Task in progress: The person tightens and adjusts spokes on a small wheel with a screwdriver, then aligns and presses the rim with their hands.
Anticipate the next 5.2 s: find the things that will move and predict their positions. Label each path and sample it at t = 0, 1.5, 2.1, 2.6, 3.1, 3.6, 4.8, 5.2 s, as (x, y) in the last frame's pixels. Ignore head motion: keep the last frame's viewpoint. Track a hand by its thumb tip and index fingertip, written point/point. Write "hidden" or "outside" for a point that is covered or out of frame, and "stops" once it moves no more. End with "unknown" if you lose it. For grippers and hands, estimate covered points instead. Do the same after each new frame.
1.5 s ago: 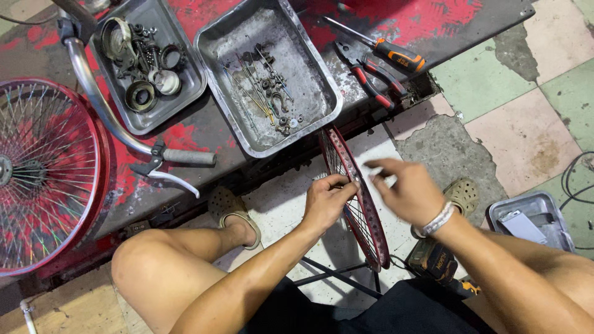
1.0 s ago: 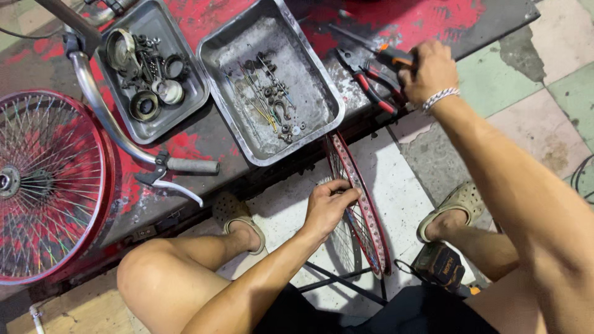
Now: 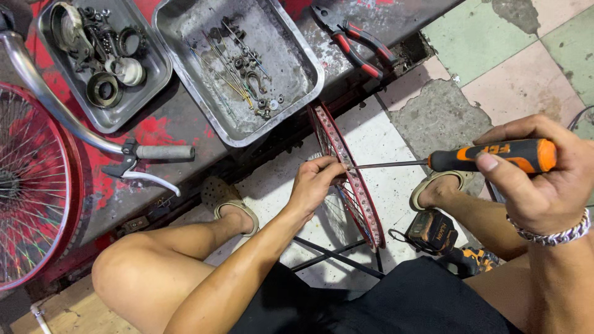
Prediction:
orange and black screwdriver: (444, 161) (409, 112) (399, 120) (391, 125) (388, 127) (388, 127) (383, 134) (380, 137)
right hand: (485, 156)/(489, 147) (395, 126)/(391, 123) (373, 143)/(369, 141) (372, 146)/(371, 126) (371, 148)/(369, 120) (372, 147)/(371, 122) (364, 155)/(363, 145) (363, 156)/(361, 147)

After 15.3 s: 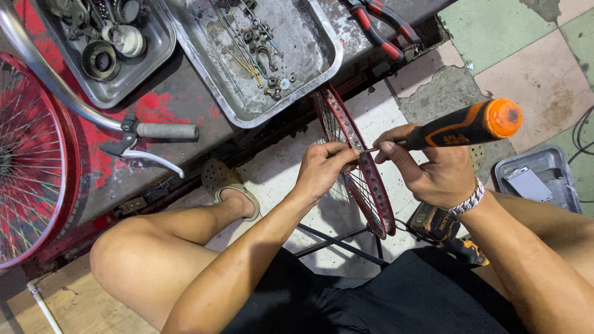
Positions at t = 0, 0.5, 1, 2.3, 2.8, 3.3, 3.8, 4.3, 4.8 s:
orange and black screwdriver: (421, 136) (417, 135) (415, 135) outside stops
small red spoked wheel: (356, 161) (357, 162) (357, 162) (356, 168) (363, 172) (361, 174) stops
left hand: (356, 153)/(359, 155) (355, 156)/(359, 156) (356, 151)/(343, 138) (351, 156)/(350, 150) (356, 158)/(352, 149) (350, 160)/(342, 155) (352, 162)/(344, 155) (350, 161)/(339, 156) (345, 165)/(334, 155)
right hand: (385, 147)/(383, 143) (386, 149)/(381, 143) (388, 150)/(383, 143) (369, 172)/(366, 137) (351, 189)/(341, 152) (345, 190)/(332, 151) (347, 191)/(330, 155) stops

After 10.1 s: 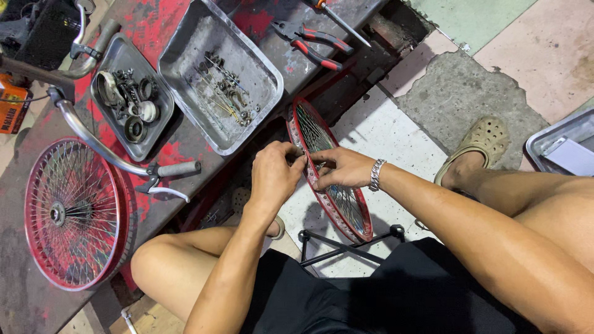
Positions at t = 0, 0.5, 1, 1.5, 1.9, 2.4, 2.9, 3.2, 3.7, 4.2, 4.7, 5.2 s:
right hand: (317, 187)/(305, 165) (317, 187)/(308, 159) (318, 187)/(308, 158) (318, 189)/(310, 157) (318, 187)/(306, 159) (316, 187)/(308, 156) (316, 187)/(304, 162) (317, 187)/(305, 159) (317, 188)/(305, 159) (318, 161)/(310, 154) stops

